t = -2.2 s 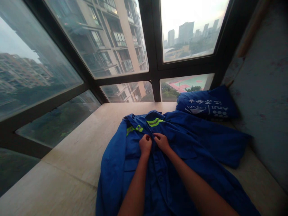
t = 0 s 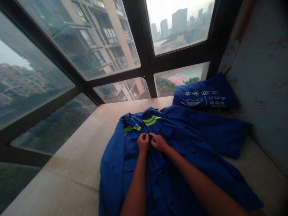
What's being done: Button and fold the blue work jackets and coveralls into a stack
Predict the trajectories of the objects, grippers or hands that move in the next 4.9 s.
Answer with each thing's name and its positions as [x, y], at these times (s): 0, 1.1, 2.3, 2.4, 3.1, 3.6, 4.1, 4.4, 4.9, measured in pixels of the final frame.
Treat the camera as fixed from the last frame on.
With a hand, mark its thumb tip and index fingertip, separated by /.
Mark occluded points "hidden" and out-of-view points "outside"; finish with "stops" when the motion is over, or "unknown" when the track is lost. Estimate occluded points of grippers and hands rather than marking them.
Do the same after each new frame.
blue work jacket with yellow stripes: [155, 161] [154, 161] [155, 159] [154, 158] [154, 156] [154, 156] [155, 154] stops
left hand: [147, 135]/[148, 136] [148, 136]/[147, 135] [148, 137]/[149, 134] [145, 135]/[145, 131] [140, 129]/[139, 129] [141, 129]/[141, 128] [141, 123]/[140, 123] [146, 123]/[146, 122] [147, 124]/[147, 124]
right hand: [152, 141]/[148, 135] [150, 135]/[150, 135] [154, 136]/[154, 137] [150, 132]/[149, 132] [148, 131]/[147, 126] [148, 129]/[148, 125] [151, 125]/[148, 121] [152, 124]/[150, 121] [150, 127]/[148, 122]

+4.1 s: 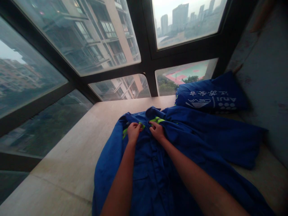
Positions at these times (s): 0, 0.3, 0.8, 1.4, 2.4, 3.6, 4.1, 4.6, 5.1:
left hand: [140, 125]/[140, 125] [146, 124]/[146, 124] [147, 126]/[147, 125] [146, 126]/[146, 126] [146, 127]/[146, 126] [145, 126]/[144, 126] [145, 126]/[145, 126] [146, 127]/[144, 124] [146, 127]/[143, 122]

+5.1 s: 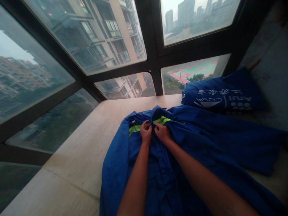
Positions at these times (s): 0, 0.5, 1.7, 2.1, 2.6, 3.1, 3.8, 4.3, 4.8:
blue work jacket with yellow stripes: [161, 159] [160, 159] [161, 159] [161, 159] [160, 158] [160, 157] [156, 150] [153, 151] [153, 153]
left hand: [152, 126]/[149, 121] [151, 126]/[148, 122] [151, 126]/[149, 122] [151, 125]/[150, 123] [150, 123]/[151, 124] [151, 140]/[148, 133] [147, 158]/[144, 148] [143, 181]/[144, 172] [115, 210]/[113, 193]
right hand: [156, 127]/[154, 124] [153, 130]/[152, 128] [155, 130]/[153, 123] [155, 130]/[152, 124] [156, 129]/[153, 123] [166, 141]/[160, 133] [161, 158]/[158, 148] [182, 186]/[170, 173] [242, 197]/[222, 181]

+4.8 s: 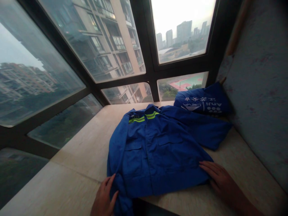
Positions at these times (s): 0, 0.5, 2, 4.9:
blue work jacket with yellow stripes: [148, 145] [148, 146] [147, 142] [118, 80]
left hand: [114, 189]/[114, 177] [83, 179]/[87, 171] [140, 159]/[136, 150] unknown
right hand: [213, 178]/[199, 167] [214, 177]/[200, 163] [203, 156]/[198, 147] [183, 23]/[176, 32]

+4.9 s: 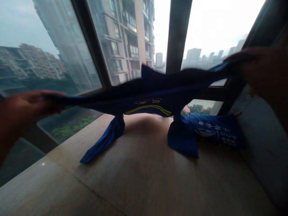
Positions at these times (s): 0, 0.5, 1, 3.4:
blue work jacket with yellow stripes: [148, 93] [151, 158] [151, 160] [148, 167]
right hand: [235, 69]/[222, 71] [224, 200]/[213, 185] [228, 189]/[220, 183] [162, 204]/[158, 204]

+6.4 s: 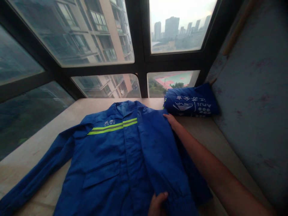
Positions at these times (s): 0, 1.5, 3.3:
blue work jacket with yellow stripes: [128, 161] [127, 159] [130, 169]
left hand: [166, 192]/[166, 184] [159, 197]/[155, 187] outside
right hand: [163, 114]/[161, 113] [159, 159]/[153, 150] [179, 169]/[173, 160]

